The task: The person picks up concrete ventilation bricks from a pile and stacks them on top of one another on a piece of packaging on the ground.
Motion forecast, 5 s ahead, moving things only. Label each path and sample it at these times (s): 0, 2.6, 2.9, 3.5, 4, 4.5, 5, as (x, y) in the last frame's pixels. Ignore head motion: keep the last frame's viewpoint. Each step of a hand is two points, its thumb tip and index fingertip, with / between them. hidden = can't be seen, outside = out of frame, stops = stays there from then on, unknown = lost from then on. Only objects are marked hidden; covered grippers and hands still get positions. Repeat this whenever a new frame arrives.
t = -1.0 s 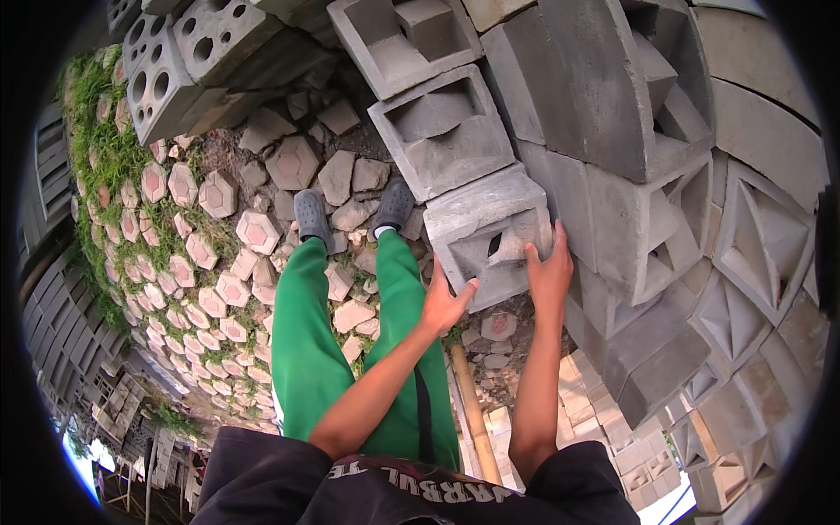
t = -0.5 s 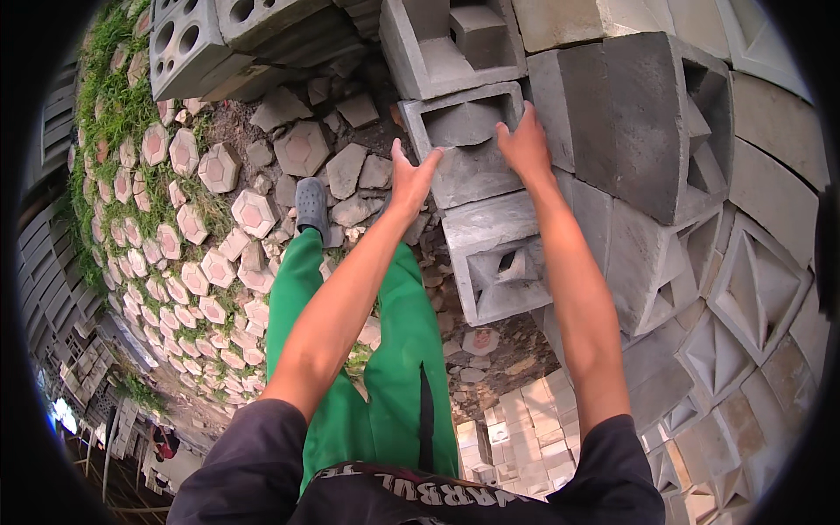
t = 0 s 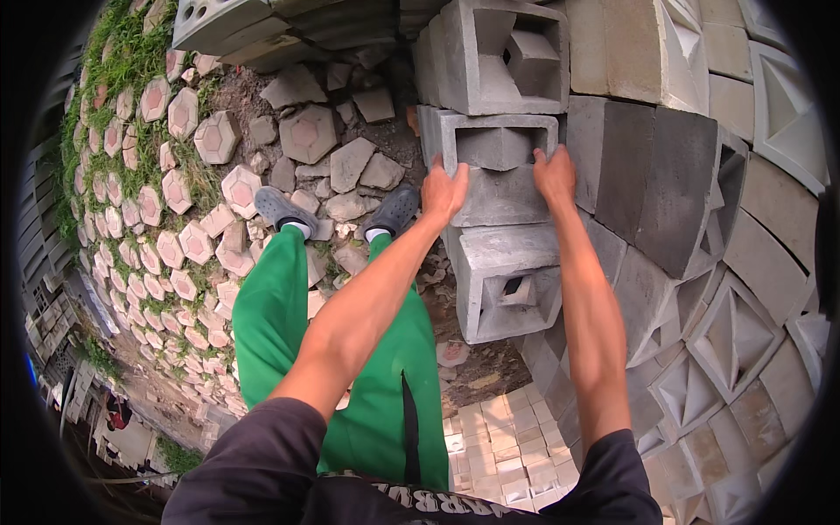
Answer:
gray concrete ventilation brick with curved insert: (496, 168) (73, 337) (67, 350) (69, 350) (61, 349) stops
left hand: (464, 165)/(441, 155) (87, 372)/(81, 357) (82, 377)/(77, 363) (83, 367)/(81, 358) (73, 370)/(72, 363) (62, 369)/(63, 365) (68, 366)/(71, 364)
right hand: (538, 151)/(555, 153) (55, 310)/(64, 316) (51, 331)/(57, 334) (53, 344)/(59, 340) (48, 336)/(55, 337) (48, 338)/(54, 337) (53, 347)/(58, 343)

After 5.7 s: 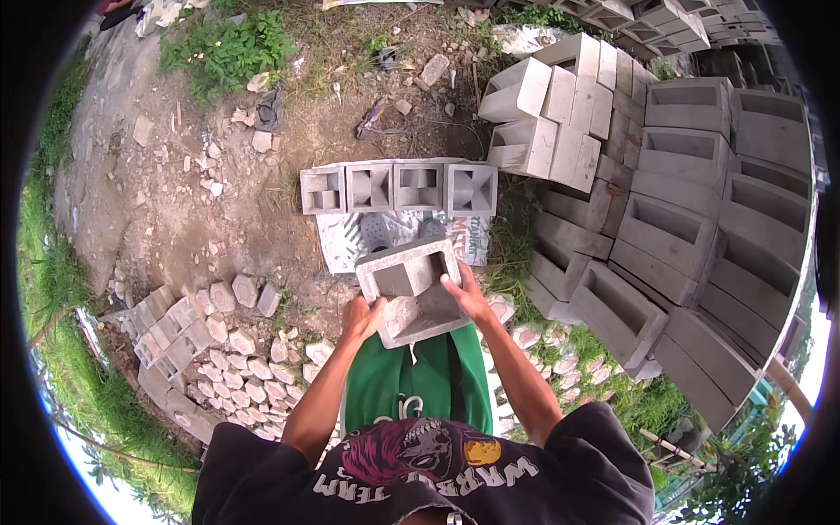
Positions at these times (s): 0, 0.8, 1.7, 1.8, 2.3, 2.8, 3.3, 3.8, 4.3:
gray concrete ventilation brick with curved insert: (413, 290) (409, 197) (413, 194) (410, 195) (410, 194) (419, 193) stops
left hand: (383, 300)/(375, 307) (392, 201)/(380, 207) (392, 186)/(385, 161) (388, 184)/(393, 162) (391, 175)/(408, 167) (401, 173)/(414, 165) (400, 170)/(417, 163) (399, 177)/(411, 166) (412, 233)/(407, 232)
right hand: (443, 278)/(453, 258) (430, 197)/(440, 194) (427, 223)/(439, 226) (417, 223)/(419, 229) (409, 215)/(416, 219) (417, 215)/(424, 220) (418, 215)/(425, 216) (420, 215)/(421, 221) (412, 234)/(416, 239)

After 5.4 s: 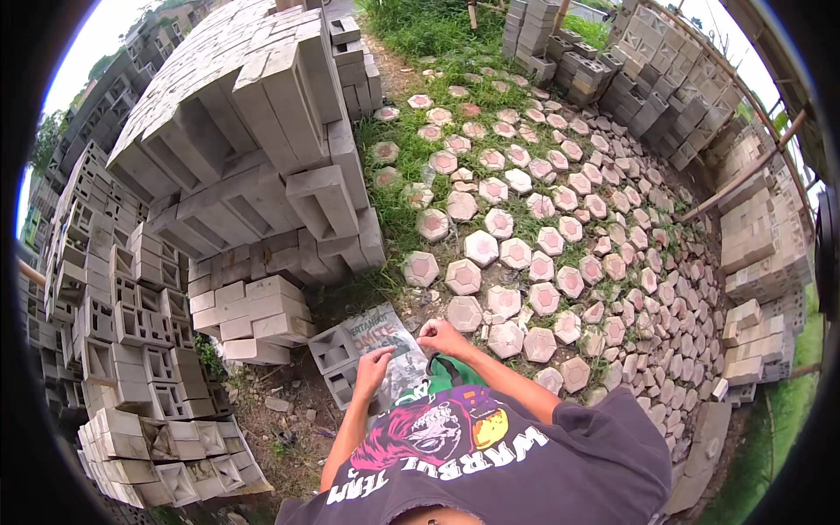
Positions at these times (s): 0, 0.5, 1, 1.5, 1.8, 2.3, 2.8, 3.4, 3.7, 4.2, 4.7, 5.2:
left hand: (387, 355)/(392, 349) (468, 268)/(454, 270) (505, 164)/(491, 177) (544, 144)/(544, 155) (585, 145)/(581, 148) (617, 134)/(611, 134) (632, 102)/(629, 102) (637, 86)/(634, 88) (637, 80)/(636, 85) (645, 70)/(643, 73) (631, 66)/(631, 70) (626, 76)/(625, 80)
right hand: (418, 340)/(422, 338) (477, 277)/(482, 286) (532, 197)/(524, 213) (557, 171)/(555, 174) (588, 151)/(588, 156) (623, 140)/(619, 149) (636, 116)/(632, 120) (642, 92)/(640, 96) (646, 94)/(644, 97) (650, 84)/(649, 86) (642, 74)/(643, 77) (637, 83)/(637, 85)

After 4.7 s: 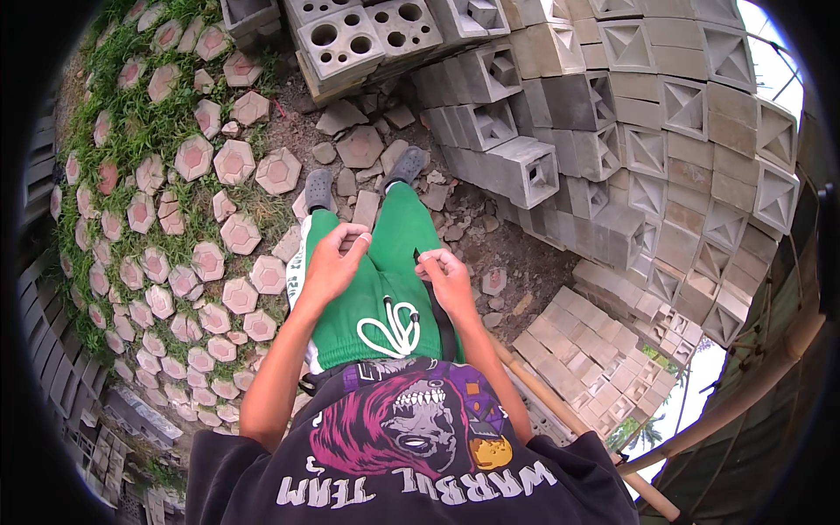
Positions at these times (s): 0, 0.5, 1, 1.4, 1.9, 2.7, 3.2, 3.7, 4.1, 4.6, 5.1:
gray concrete ventilation brick with square insert: (493, 71) (493, 71) (487, 71) (485, 74) (477, 86) (475, 92) (441, 150) (366, 203) (248, 267) (144, 293) (114, 330)
left hand: (369, 237)/(368, 234) (411, 166)/(404, 169) (460, 47)/(445, 57) (460, 46)/(467, 53) (443, 64)/(451, 72) (432, 80)/(443, 87) (373, 145)/(391, 144) (296, 253)/(310, 217) (229, 326)/(226, 289) (161, 357)/(152, 322) (134, 373)/(130, 345)
right hand: (428, 253)/(423, 259) (487, 150)/(484, 154) (503, 82)/(500, 93) (497, 90)/(497, 95) (496, 100)/(496, 103) (498, 66)/(484, 76) (464, 104)/(437, 119) (353, 113)/(335, 143) (191, 202)/(203, 228) (89, 250)/(112, 266) (74, 304)/(88, 311)

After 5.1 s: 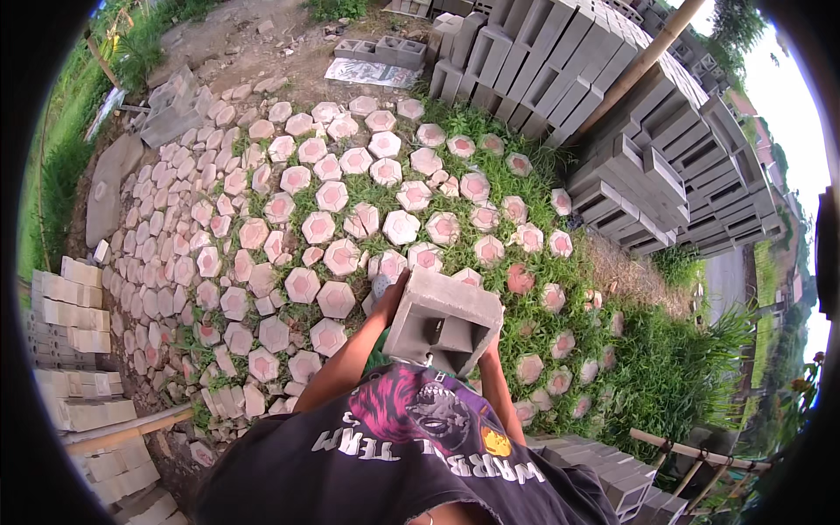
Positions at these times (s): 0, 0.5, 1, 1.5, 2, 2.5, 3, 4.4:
gray concrete ventilation brick with square insert: (444, 323) (416, 213) (395, 125) (386, 86) (369, 48) (351, 35) (356, 17) (364, 47)
left hand: (403, 270)/(419, 281) (370, 172)/(392, 183) (351, 112)/(369, 117) (347, 72)/(362, 77) unknown
right hand: (501, 309)/(480, 298) (465, 189)/(447, 191) (426, 98)/(412, 107) (414, 67)/(399, 80) (400, 32)/(387, 41) (375, 18)/(367, 31) (378, 2)/(372, 13) (375, 46)/(378, 52)

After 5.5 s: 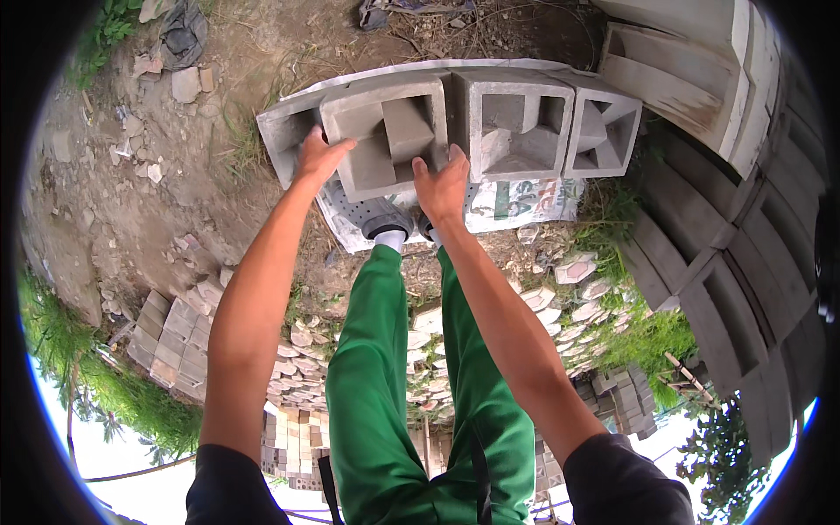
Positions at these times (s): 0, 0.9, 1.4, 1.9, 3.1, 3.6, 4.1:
gray concrete ventilation brick with square insert: (387, 136) (409, 130) (410, 127) (408, 132) (527, 495) hidden hidden
left hand: (350, 141)/(335, 133) (365, 124)/(349, 110) (372, 128)/(350, 111) (372, 129)/(352, 113) (451, 497)/(432, 484) (556, 500)/(541, 492) (565, 490)/(558, 485)
right hand: (421, 161)/(457, 152) (420, 169)/(428, 166) (428, 172)/(432, 168) (429, 171)/(430, 167) (500, 478)/(482, 472) (537, 488)/(525, 481) (536, 487)/(524, 485)

